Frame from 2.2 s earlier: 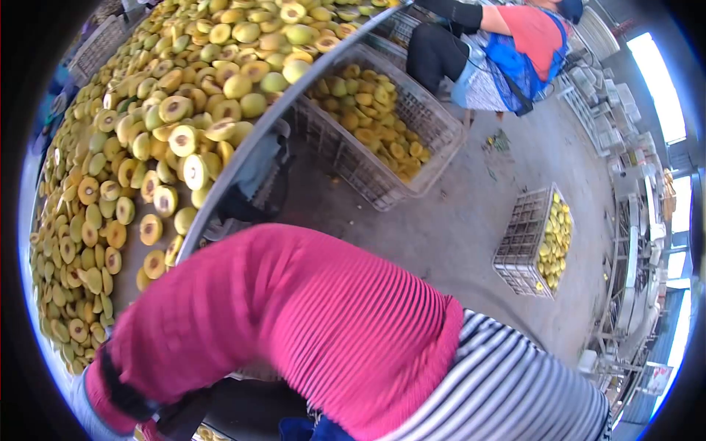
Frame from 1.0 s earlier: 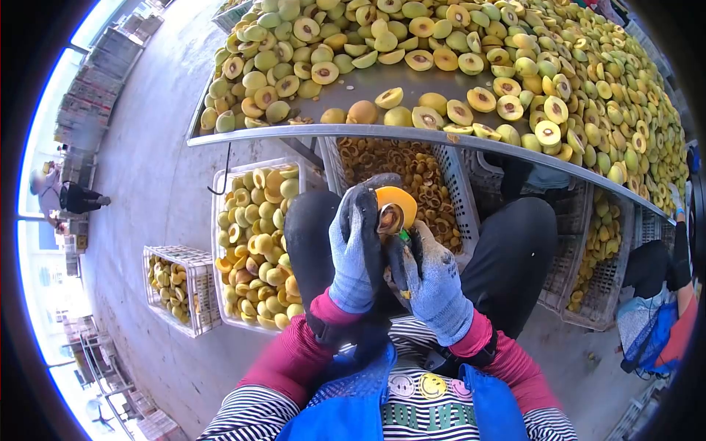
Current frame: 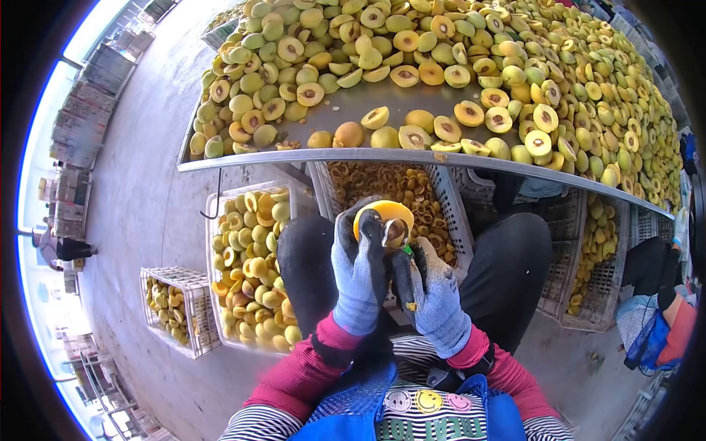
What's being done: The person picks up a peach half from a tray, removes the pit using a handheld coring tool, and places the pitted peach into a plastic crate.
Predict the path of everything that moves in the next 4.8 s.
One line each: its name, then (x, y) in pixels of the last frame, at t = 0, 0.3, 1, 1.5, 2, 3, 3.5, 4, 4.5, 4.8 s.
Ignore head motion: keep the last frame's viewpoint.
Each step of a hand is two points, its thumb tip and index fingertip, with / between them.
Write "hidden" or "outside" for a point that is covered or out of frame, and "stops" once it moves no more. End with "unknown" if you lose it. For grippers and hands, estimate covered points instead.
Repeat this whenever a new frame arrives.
green-handled metal coring tool: (405, 247) (405, 256) (408, 255) (401, 264) (393, 279) (384, 257) (379, 251) (390, 240) (405, 229) (437, 206)
orange-yellow peach half: (384, 222) (385, 232) (388, 236) (391, 249) (396, 256) (218, 229) hidden hidden hidden hidden
blushed orange peach half: (349, 135) (349, 135) (349, 135) (349, 135) (349, 135) (349, 135) (349, 135) (349, 135) (353, 131) (376, 137)
left hand: (371, 215)/(375, 206) (369, 228)/(375, 222) (372, 234)/(375, 228) (380, 227)/(395, 221) (384, 236)/(400, 240) (224, 227)/(211, 224) (224, 214)/(210, 212) (233, 218)/(231, 214) (360, 136)/(335, 126) (383, 142)/(380, 117)
right hand: (403, 264)/(408, 259) (401, 275)/(410, 246) (404, 273)/(407, 254) (397, 284)/(392, 267) (404, 272)/(393, 300) (393, 247)/(383, 259) (384, 238)/(376, 257) (392, 236)/(382, 258) (408, 229)/(394, 251) (437, 212)/(419, 229)

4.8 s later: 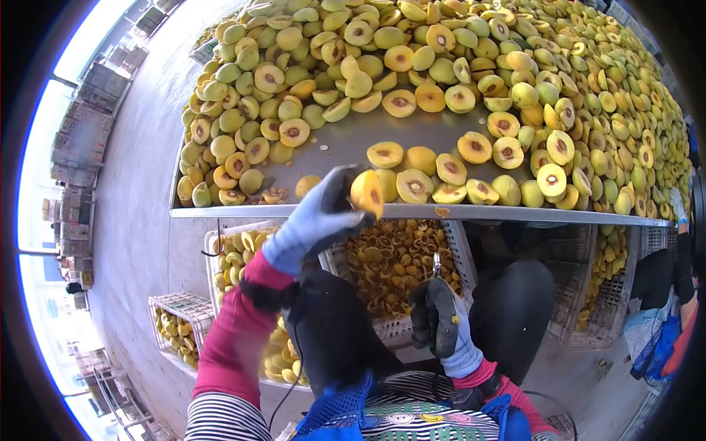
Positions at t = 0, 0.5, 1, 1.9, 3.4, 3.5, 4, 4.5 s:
green-handled metal coring tool: (436, 275) (412, 315) (401, 338) (378, 303) (383, 287) (385, 285) (359, 280) (371, 314)
blushed orange peach half: (367, 193) (405, 290) (406, 301) (269, 317) hidden hidden hidden hidden
green-yellow peach half: (252, 181) (252, 181) (252, 181) (252, 181) (252, 181) (255, 175) (339, 259) (358, 300)
left hand: (372, 216)/(369, 174) (394, 292)/(398, 269) (391, 297)/(403, 287) (260, 318)/(260, 314) (243, 196)/(230, 201) (263, 180)/(241, 182) (314, 251)/(339, 231) (348, 298)/(346, 280)
right hand: (435, 284)/(416, 298) (401, 339)/(419, 310) (412, 328)/(397, 365) (384, 299)/(376, 320) (387, 288)/(378, 303) (388, 288)/(379, 303) (362, 295)/(362, 281) (369, 335)/(368, 311)

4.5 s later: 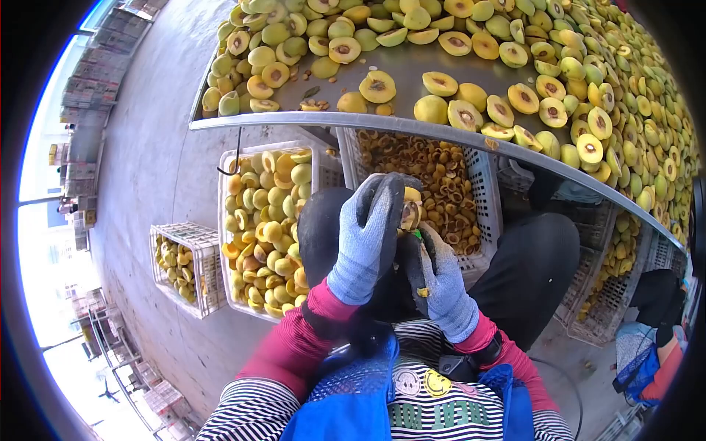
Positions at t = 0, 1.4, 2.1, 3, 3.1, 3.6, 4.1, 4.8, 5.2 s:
green-handled metal coring tool: (415, 230) (435, 248) (441, 247) (425, 280) (424, 285) (423, 290) (415, 296) (436, 252) (424, 239)
green-yellow peach half: (407, 208) (433, 227) (431, 229) (424, 243) (422, 246) (422, 250) (414, 251) (290, 229) (269, 193)
left hand: (404, 197)/(401, 180) (422, 215)/(425, 201) (429, 222)/(428, 201) (434, 247)/(441, 228) (434, 255)/(440, 237) (436, 258)/(442, 244) (434, 249)/(434, 251) (263, 223)/(285, 212) (270, 190)/(265, 186)
right hand: (408, 256)/(412, 227) (427, 274)/(430, 244) (433, 276)/(429, 251) (439, 268)/(435, 303) (435, 272)/(433, 305) (435, 278)/(428, 313) (432, 282)/(422, 316) (450, 247)/(433, 270) (434, 232)/(424, 248)

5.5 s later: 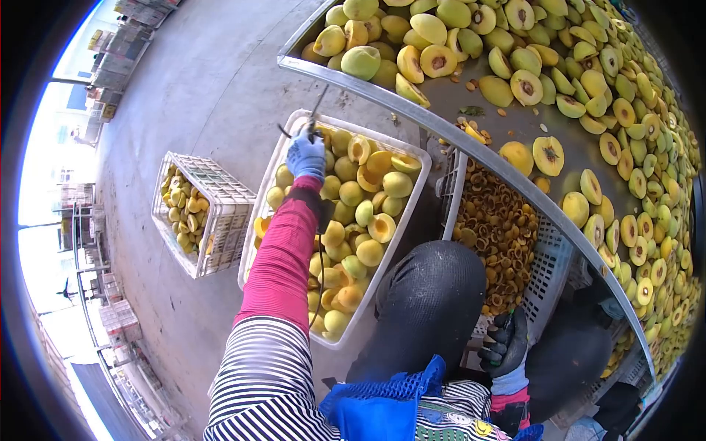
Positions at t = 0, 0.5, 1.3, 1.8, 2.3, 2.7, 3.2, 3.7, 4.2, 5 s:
green-handled metal coring tool: (512, 312) (518, 312) (528, 313) (570, 311) (555, 334) (546, 347) (554, 352) (537, 325) (550, 317) (579, 329)
yellow peach half: (548, 155) (548, 155) (548, 155) (600, 200) (568, 320) (548, 333) (490, 326) hidden hidden hidden
yellow peach half: (590, 186) (590, 186) (590, 186) (590, 186) (590, 186) (590, 186) (590, 186) (590, 186) (590, 186) (590, 315)
left hand: (320, 134)/(313, 124) (338, 152)/(332, 131) (380, 128)/(370, 119) (602, 214)/(596, 189) (568, 321)/(568, 296) (561, 326)/(560, 311) (486, 311)/(494, 293) (343, 171)/(326, 147) (418, 131)/(410, 115) (606, 308)/(599, 291)
right hand: (520, 309)/(509, 324) (506, 293)/(493, 305) (532, 318)/(508, 323) (570, 321)/(548, 319) (537, 355)/(559, 328) (538, 362)/(528, 354) (564, 351)/(552, 376) (548, 325)/(528, 334) (559, 323)/(539, 332) (575, 342)/(578, 318)

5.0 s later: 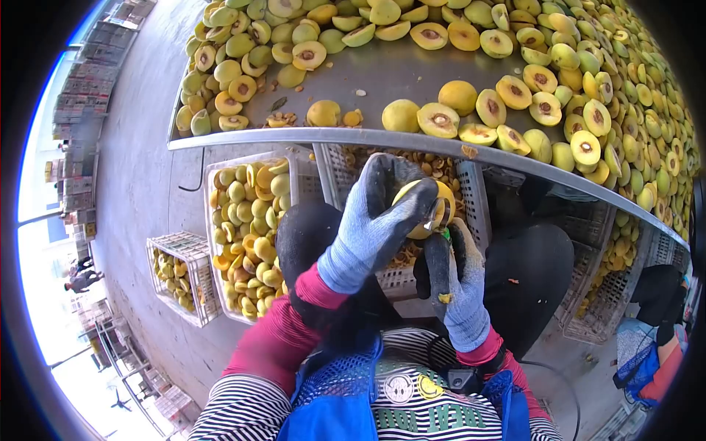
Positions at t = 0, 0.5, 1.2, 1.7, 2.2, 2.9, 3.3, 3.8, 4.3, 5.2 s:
green-handled metal coring tool: (442, 230) (418, 275) (408, 268) (374, 264) (397, 272) hidden hidden hidden hidden (429, 234)
yellow peach half: (426, 207) (415, 249) (239, 277) hidden hidden hidden hidden hidden hidden hidden
round yellow peach half: (402, 116) (402, 116) (402, 116) (402, 116) (402, 116) hidden hidden hidden hidden (416, 113)
left hand: (427, 189)/(414, 176) (394, 236)/(397, 218) (259, 288)/(242, 273) (297, 286)/(279, 269) (260, 332)/(250, 330) (285, 310)/(265, 302) (234, 308)/(223, 311) (213, 292)/(202, 292) (223, 280)/(210, 280) (417, 130)/(398, 95)
right hand: (437, 247)/(440, 219) (392, 305)/(408, 272) (427, 258)/(402, 285) (387, 257)/(367, 278) (400, 256)/(391, 272) (371, 268)/(367, 286) (379, 264)/(373, 275) (388, 263)/(379, 277) (353, 264)/(352, 255) (430, 241)/(413, 254)

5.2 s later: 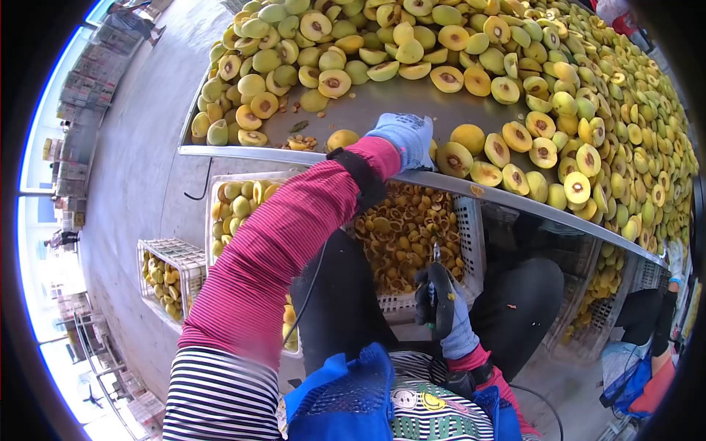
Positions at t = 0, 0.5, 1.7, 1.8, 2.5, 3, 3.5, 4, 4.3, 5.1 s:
green-handled metal coring tool: (436, 262) (433, 261) (397, 307) (385, 325) (400, 297) hidden hidden hidden hidden (391, 283)
round yellow peach half: (430, 151) (417, 247) (394, 293) (395, 297) (237, 304) hidden hidden hidden hidden hidden
left hand: (431, 168)/(416, 133) (409, 258)/(422, 214) (380, 289)/(386, 267) (378, 287)/(386, 269) (233, 307)/(228, 303) (218, 288)/(203, 283) (208, 284)/(195, 277) (225, 267)/(215, 261) (234, 268)/(233, 268) (221, 253)/(209, 247)
right hand: (438, 269)/(420, 280) (429, 271)/(425, 264) (396, 321)/(377, 334) (401, 316)/(375, 349) (413, 282)/(391, 299) (375, 280)/(365, 292) (375, 281)/(358, 286) (375, 279)/(358, 282) (377, 279)/(367, 276) (392, 283)/(383, 299)

